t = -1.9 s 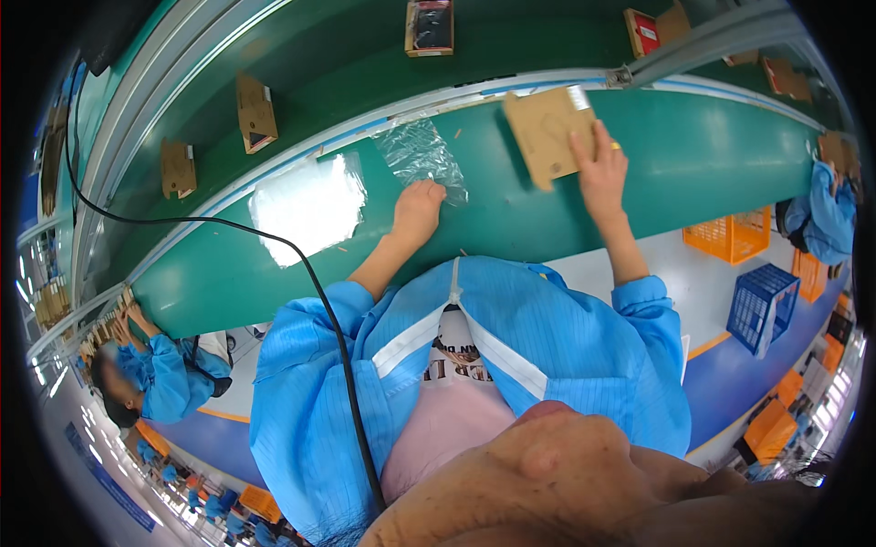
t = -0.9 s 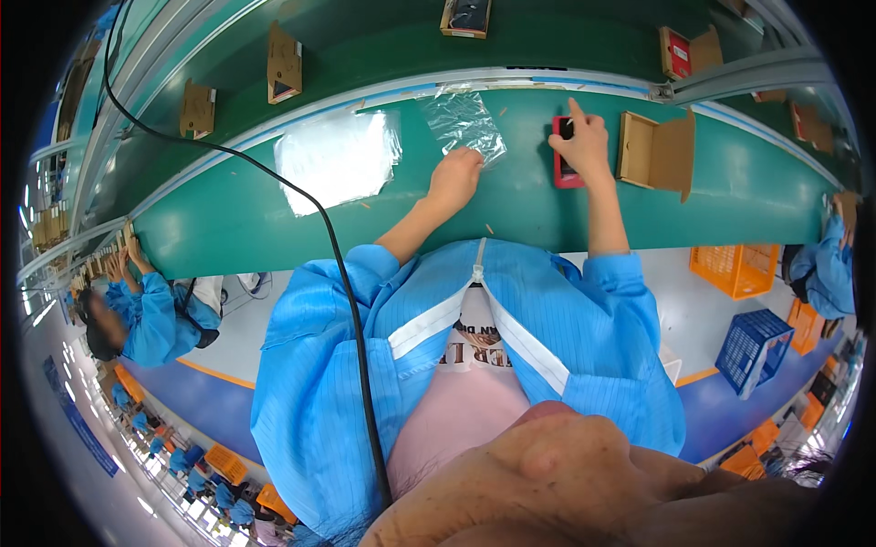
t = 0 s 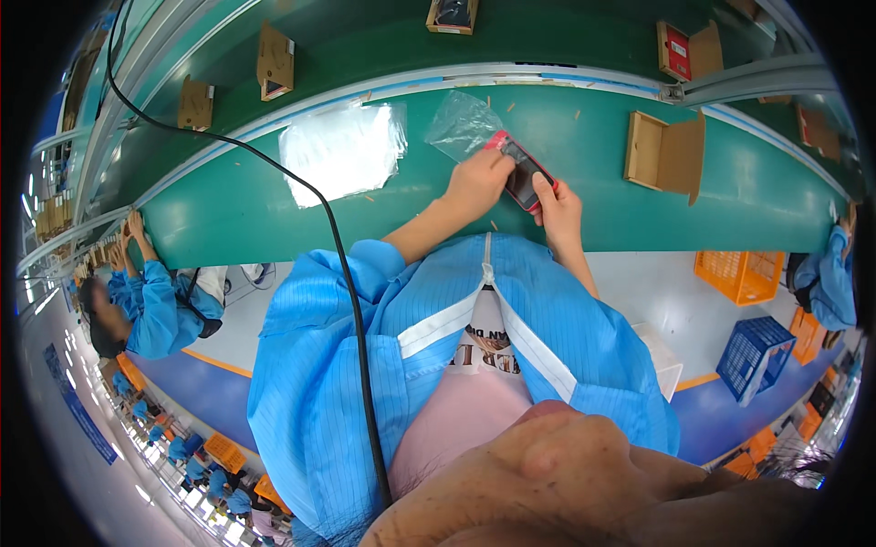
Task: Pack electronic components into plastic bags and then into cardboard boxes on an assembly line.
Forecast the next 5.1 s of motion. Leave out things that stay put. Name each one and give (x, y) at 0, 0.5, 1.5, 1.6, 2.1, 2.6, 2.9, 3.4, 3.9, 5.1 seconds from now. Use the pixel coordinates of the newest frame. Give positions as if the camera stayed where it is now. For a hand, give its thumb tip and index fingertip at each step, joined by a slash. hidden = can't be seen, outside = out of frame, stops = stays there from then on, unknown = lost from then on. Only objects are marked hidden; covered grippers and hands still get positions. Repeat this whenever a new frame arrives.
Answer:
brown cardboard box: (664, 153) (664, 153) (553, 117) (544, 117) (544, 117) (544, 111) (514, 11) (388, 43) stops
brown cardboard box: (688, 52) (688, 52) (688, 52) (688, 52) (688, 52) (688, 52) (688, 52) (632, 30) (572, 132) (639, 143)
red handheld device with black screen: (523, 172) (529, 161) (562, 130) (544, 137) (526, 107) (527, 120) (510, 14) (388, 41) stops
red handheld device with black screen: (676, 52) (676, 52) (676, 52) (676, 52) (676, 52) (676, 52) (676, 52) (620, 34) hidden (559, 151)
clear plastic bag: (467, 129) (530, 159) (568, 122) (550, 130) (529, 100) (528, 113) (514, 6) (396, 39) stops
left hand: (504, 173)/(509, 164) (540, 219)/(547, 213) (530, 136)/(543, 115) (528, 146)/(530, 124) (511, 118)/(495, 83) (511, 132)/(508, 94) (502, 139)/(499, 112) (503, 134)/(499, 106) (491, 97)/(478, 72) (493, 158)/(485, 148)
right hand: (535, 179)/(534, 194) (546, 171)/(531, 173) (569, 153)/(571, 148) (557, 151)/(559, 144) (553, 148)/(555, 141) (557, 139)/(556, 134) (540, 58)/(547, 44) (643, 56)/(651, 68) (599, 172)/(588, 149) (414, 408)/(409, 393)

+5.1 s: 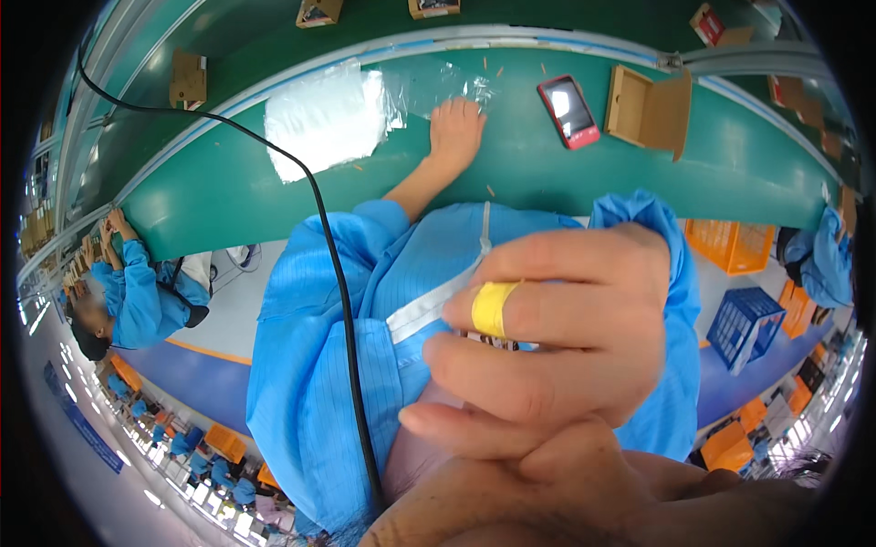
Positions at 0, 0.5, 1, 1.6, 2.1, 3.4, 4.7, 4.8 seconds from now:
brown cardboard box: (647, 111) (647, 111) (647, 111) (647, 111) (647, 111) (539, 83) (513, 53) (508, 15)
red handheld device with black screen: (568, 112) (568, 112) (543, 108) (485, 143) (482, 116) (529, 89) (500, 60) (498, 21)
clear plastic bag: (449, 93) (433, 95) (422, 103) (428, 107) (478, 118) (523, 87) (498, 61) (497, 23)
left hand: (481, 125)/(472, 116) (466, 125)/(461, 121) (460, 128)/(457, 125) (442, 112)/(444, 110) (503, 149)/(509, 136) (502, 101)/(518, 81) (476, 98)/(470, 72) (480, 102)/(472, 77)
right hand: (450, 381)/(450, 364) (554, 88)/(570, 53) (554, 96)/(567, 93) (499, 162)/(511, 159) (536, 135)/(516, 137) (550, 120)/(550, 122) (538, 75)/(540, 73) (533, 35)/(536, 31)

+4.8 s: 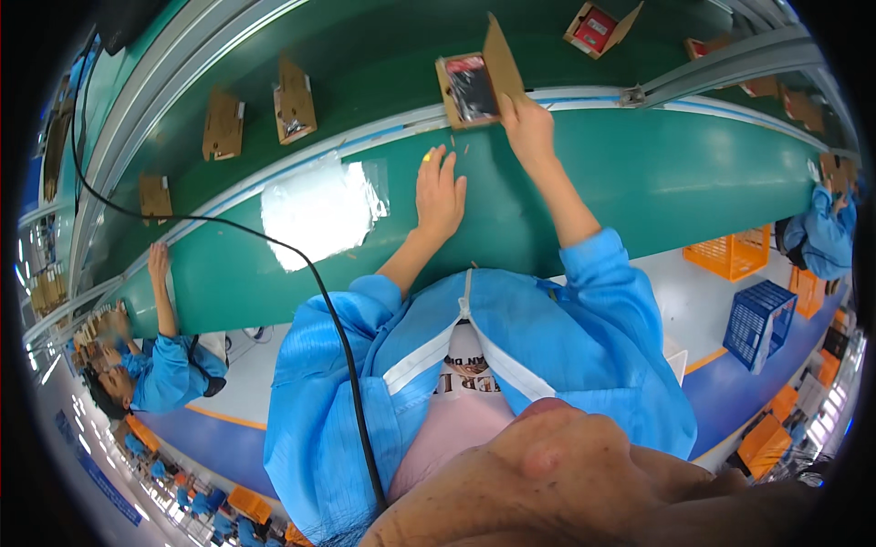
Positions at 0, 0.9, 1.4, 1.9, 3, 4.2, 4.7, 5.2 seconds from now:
brown cardboard box: (479, 82) (265, 152) stops
brown cardboard box: (601, 30) (550, 133) (576, 144) (600, 149) stops
red handheld device with black screen: (471, 89) (249, 178) stops
red handheld device with black screen: (594, 30) (594, 30) (594, 30) (594, 30) (594, 30) (517, 170) (511, 169) (465, 213)
clear plastic bag: (471, 89) (249, 178) stops
clear plastic bag: hidden hidden hidden (392, 182) (426, 167) (436, 177) stops
right hand: (504, 103)/(507, 97) (590, 152)/(579, 125) (594, 166)/(600, 151) (580, 222)/(580, 223) (445, 147)/(447, 134) (499, 168)/(509, 134) (530, 178)/(527, 173) (479, 228)/(491, 217)

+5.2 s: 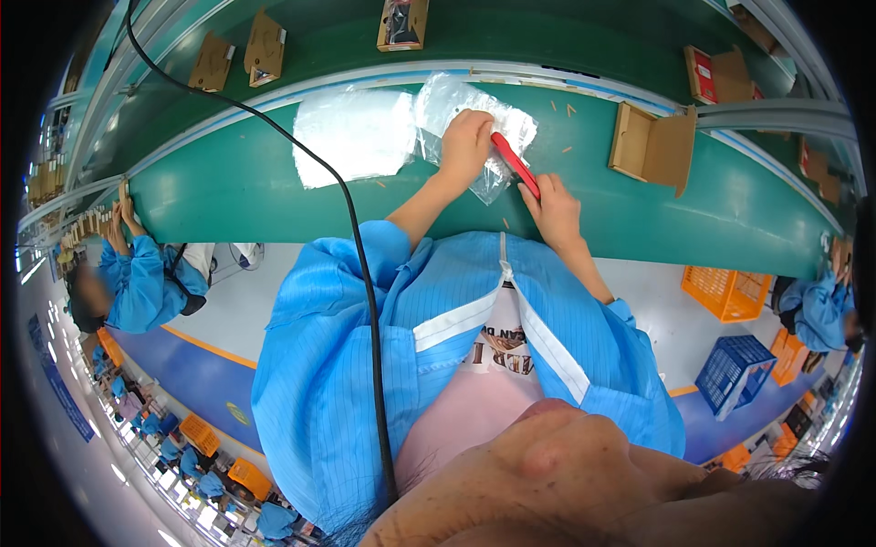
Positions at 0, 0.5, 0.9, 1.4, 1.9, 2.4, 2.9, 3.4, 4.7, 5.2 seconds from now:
brown cardboard box: (652, 148) (652, 148) (652, 148) (652, 148) (652, 148) (577, 122) (572, 122) (573, 119) (557, 8) (557, 8)
red handheld device with black screen: (516, 165) (491, 130) (490, 110) (542, 117) (516, 101) (592, 124) (560, 105) (566, 119) (555, 6) (555, 6)
clear plastic bag: (493, 131) (482, 133) (490, 113) (541, 123) (530, 107) (605, 124) (566, 101) (572, 118) (555, 6) (555, 6)
clear plastic bag: (491, 174) (491, 174) (491, 174) (491, 174) (491, 174) (491, 174) (491, 174) (491, 174) (535, 150) (538, 137)
left hand: (487, 130)/(490, 124) (518, 163)/(527, 150) (459, 124)/(456, 114) (420, 89)/(400, 79) (501, 101)/(503, 96) (547, 131)/(567, 114) (537, 113)/(522, 108) (553, 142)/(564, 112) (536, 145)/(538, 140) (561, 159)/(558, 151)
right hand: (523, 186)/(537, 178) (543, 135)/(515, 139) (514, 119)/(500, 121) (555, 139)/(544, 122) (592, 193)/(593, 188) (585, 155)/(585, 155) (574, 153)/(575, 149) (574, 152)/(573, 150) (580, 169)/(587, 172) (576, 160)/(585, 164)

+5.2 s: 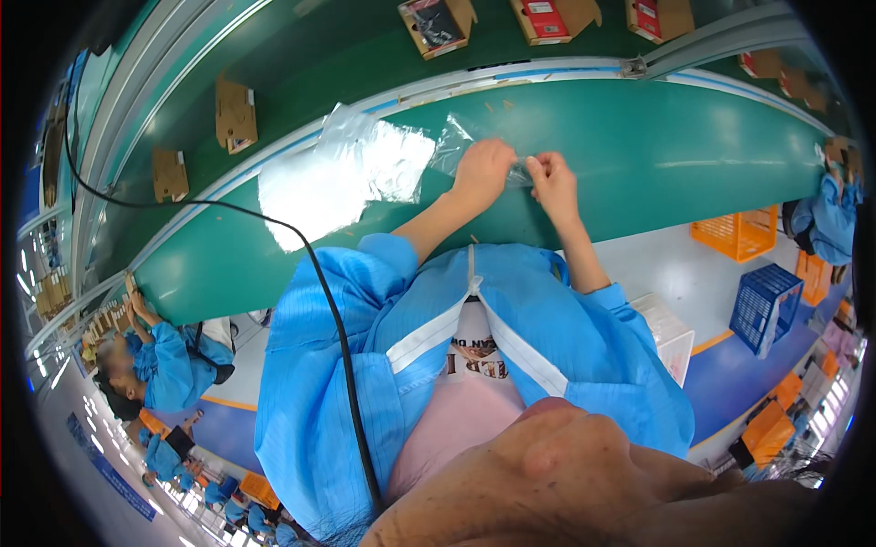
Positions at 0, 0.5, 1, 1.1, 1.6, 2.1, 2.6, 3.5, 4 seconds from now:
brown cardboard box: (554, 18) (538, 11) (560, 128) (558, 133) (639, 127) stops
red handheld device with black screen: (543, 18) (526, 17) (541, 68) (544, 80) (555, 139) (554, 141) (519, 176) (507, 138) (444, 98)
clear plastic bag: (475, 150) (482, 153) (491, 109) (489, 127) (479, 133) (476, 138) (472, 131) (497, 148) (449, 106)
left hand: (511, 162)/(506, 155) (497, 160)/(497, 156) (489, 161)/(493, 152) (480, 163)/(486, 151) (481, 167)/(482, 155) (489, 156)/(488, 154) (489, 143)/(491, 143) (480, 148)/(484, 154) (447, 104)/(446, 98)
right hand: (529, 157)/(541, 157) (563, 29)/(575, 36) (592, 156)/(580, 135) (584, 163)/(573, 142) (622, 170)/(634, 183) (562, 134)/(573, 113) (531, 191)/(539, 189) (526, 164)/(528, 162) (647, 173)/(663, 173)

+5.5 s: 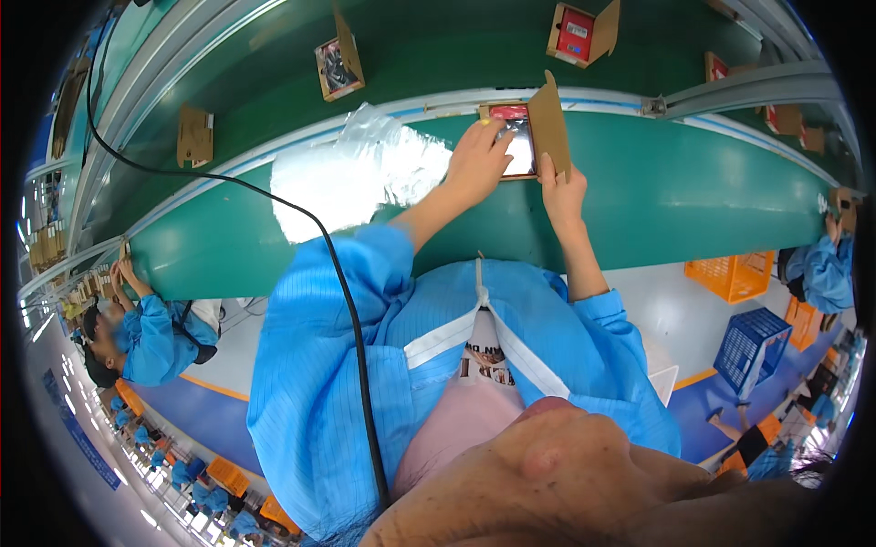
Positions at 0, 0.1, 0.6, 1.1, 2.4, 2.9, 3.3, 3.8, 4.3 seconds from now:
brown cardboard box: (527, 134) (512, 94) (388, 44) stops
brown cardboard box: (582, 34) (582, 34) (579, 35) (588, 115) (642, 145) stops
red handheld device with black screen: (513, 139) (499, 99) (375, 55) stops
red handheld device with black screen: (574, 36) (574, 36) (567, 37) hidden (572, 157) (572, 157) (565, 155) (504, 158) (484, 178)
clear plastic bag: (513, 139) (499, 98) (375, 55) stops
left hand: (507, 163)/(511, 139) (496, 175)/(497, 152) (502, 188)/(503, 163) (499, 185)/(500, 161) (438, 170)/(435, 170) stops
right hand: (546, 155)/(544, 153) (534, 117)/(537, 114) (580, 52)/(598, 61) (611, 124)/(621, 120) (454, 167)/(462, 176) (453, 163)/(453, 175) (529, 142)/(549, 116) (538, 143)/(532, 147) (505, 193)/(506, 184)

